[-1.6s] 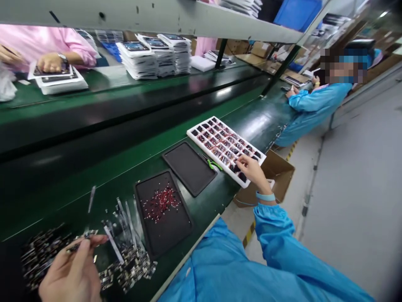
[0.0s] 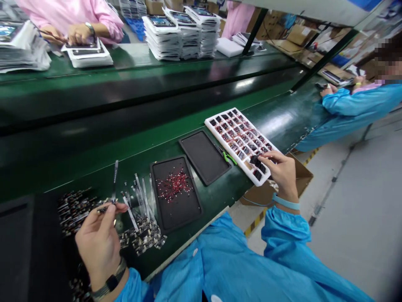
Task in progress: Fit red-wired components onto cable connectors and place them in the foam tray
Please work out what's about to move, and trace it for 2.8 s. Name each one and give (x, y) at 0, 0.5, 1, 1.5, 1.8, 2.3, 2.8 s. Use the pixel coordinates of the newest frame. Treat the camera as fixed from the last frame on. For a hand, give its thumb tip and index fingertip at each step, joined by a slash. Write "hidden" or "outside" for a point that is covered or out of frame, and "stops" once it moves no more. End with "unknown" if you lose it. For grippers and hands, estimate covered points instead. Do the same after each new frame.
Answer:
small circuit board cable connector: (107, 207) (97, 207) (101, 205) (99, 206) (100, 206) (104, 207) hidden
black components with red wires: (256, 161) (195, 143) (198, 144) (195, 143) (194, 142) (189, 144) (189, 144)
left hand: (115, 204)/(113, 204) (106, 205)/(107, 204) (108, 204)/(108, 203) (108, 205)/(108, 205) (109, 204)/(110, 204) (114, 204)/(112, 208) unknown
right hand: (258, 157)/(259, 158) (194, 140)/(195, 140) (198, 149)/(198, 143) (198, 149)/(197, 141) (197, 148)/(195, 140) (253, 152)/(252, 149) (252, 167)/(256, 171)

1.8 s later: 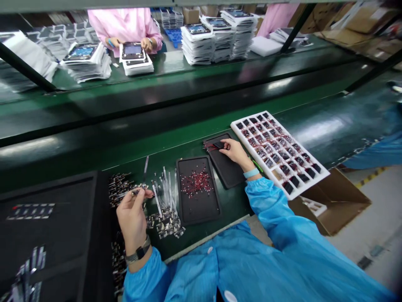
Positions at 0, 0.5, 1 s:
right hand: (220, 151)/(219, 143) (285, 162)/(284, 159) (282, 179)/(286, 184)

